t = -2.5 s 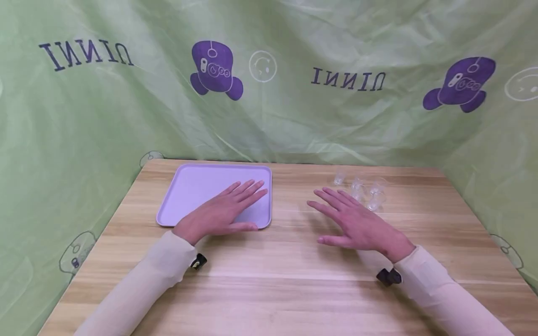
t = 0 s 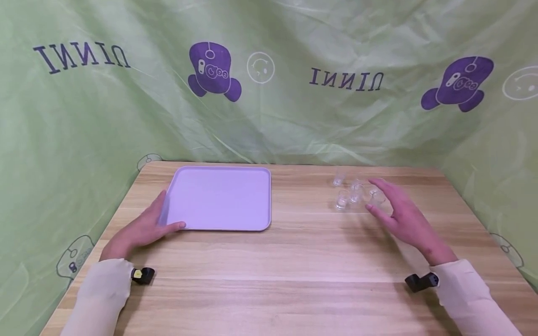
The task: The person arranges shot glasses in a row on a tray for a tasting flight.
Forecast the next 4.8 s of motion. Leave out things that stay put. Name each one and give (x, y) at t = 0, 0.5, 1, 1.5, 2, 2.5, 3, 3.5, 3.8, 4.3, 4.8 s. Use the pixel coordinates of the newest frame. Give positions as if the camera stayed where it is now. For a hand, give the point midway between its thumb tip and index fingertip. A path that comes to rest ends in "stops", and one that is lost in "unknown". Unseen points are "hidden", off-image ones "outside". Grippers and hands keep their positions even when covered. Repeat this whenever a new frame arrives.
clear shot glass: (376, 199) (376, 199) (376, 199) (376, 199) (375, 200) (375, 202) (381, 198) (366, 185) (350, 180) (321, 179) (289, 179)
right hand: (370, 194) (379, 191) (380, 198) (378, 199) (376, 201) (377, 203) (381, 197) (365, 184) (350, 179) (320, 178) (287, 178)

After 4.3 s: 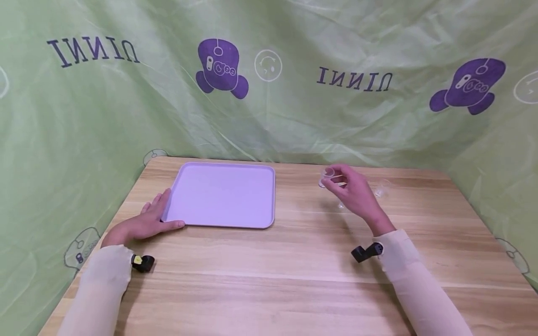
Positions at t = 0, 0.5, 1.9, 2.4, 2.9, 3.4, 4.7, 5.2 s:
clear shot glass: (326, 178) (294, 177) (230, 175) (216, 179) (210, 182) (196, 184) (188, 186) (187, 185)
right hand: (324, 177) (291, 177) (227, 174) (213, 179) (208, 182) (193, 184) (186, 187) (188, 188)

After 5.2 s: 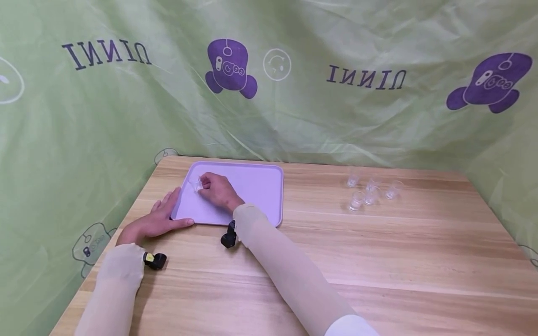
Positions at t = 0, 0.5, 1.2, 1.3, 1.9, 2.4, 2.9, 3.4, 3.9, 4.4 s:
right hand: (198, 187) (198, 187) (203, 185) (206, 184) (225, 172) (273, 167) (335, 168) (374, 176) (381, 185) (378, 190)

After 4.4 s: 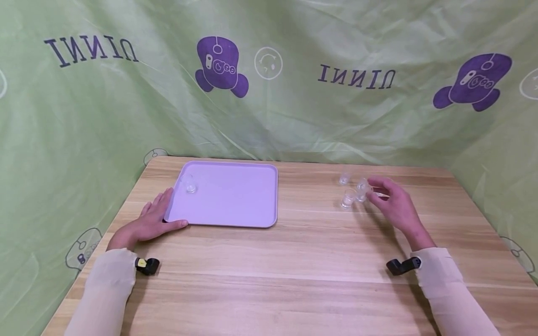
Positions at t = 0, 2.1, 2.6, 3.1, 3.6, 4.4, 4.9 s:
clear shot glass: (362, 194) (364, 194) (364, 193) (367, 191) (364, 185) (352, 174) (328, 173)
right hand: (369, 187) (365, 194) (365, 194) (368, 191) (365, 184) (351, 173) (326, 173)

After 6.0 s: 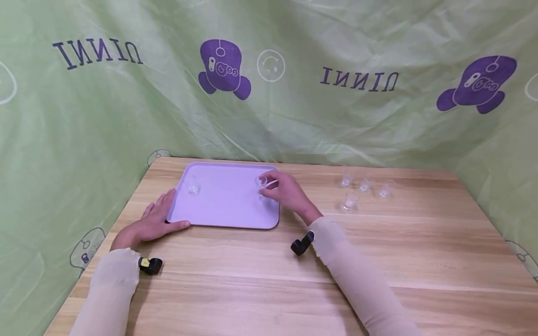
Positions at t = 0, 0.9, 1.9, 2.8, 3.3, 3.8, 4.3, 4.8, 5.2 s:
clear shot glass: (262, 186) (233, 190) (221, 190) (209, 185) stops
right hand: (259, 187) (232, 193) (220, 190) (208, 186) (203, 185) (202, 186) (203, 186) (211, 184) (220, 180)

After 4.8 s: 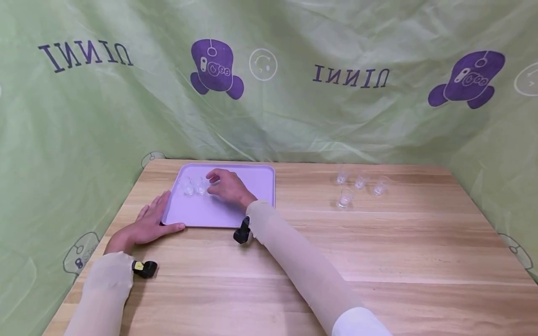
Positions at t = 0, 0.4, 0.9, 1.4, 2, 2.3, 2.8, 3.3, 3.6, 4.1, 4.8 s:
right hand: (206, 184) (215, 180) (223, 183) (244, 185) (289, 181) (306, 182) (326, 188) (337, 195) (341, 195) (343, 196) (345, 200)

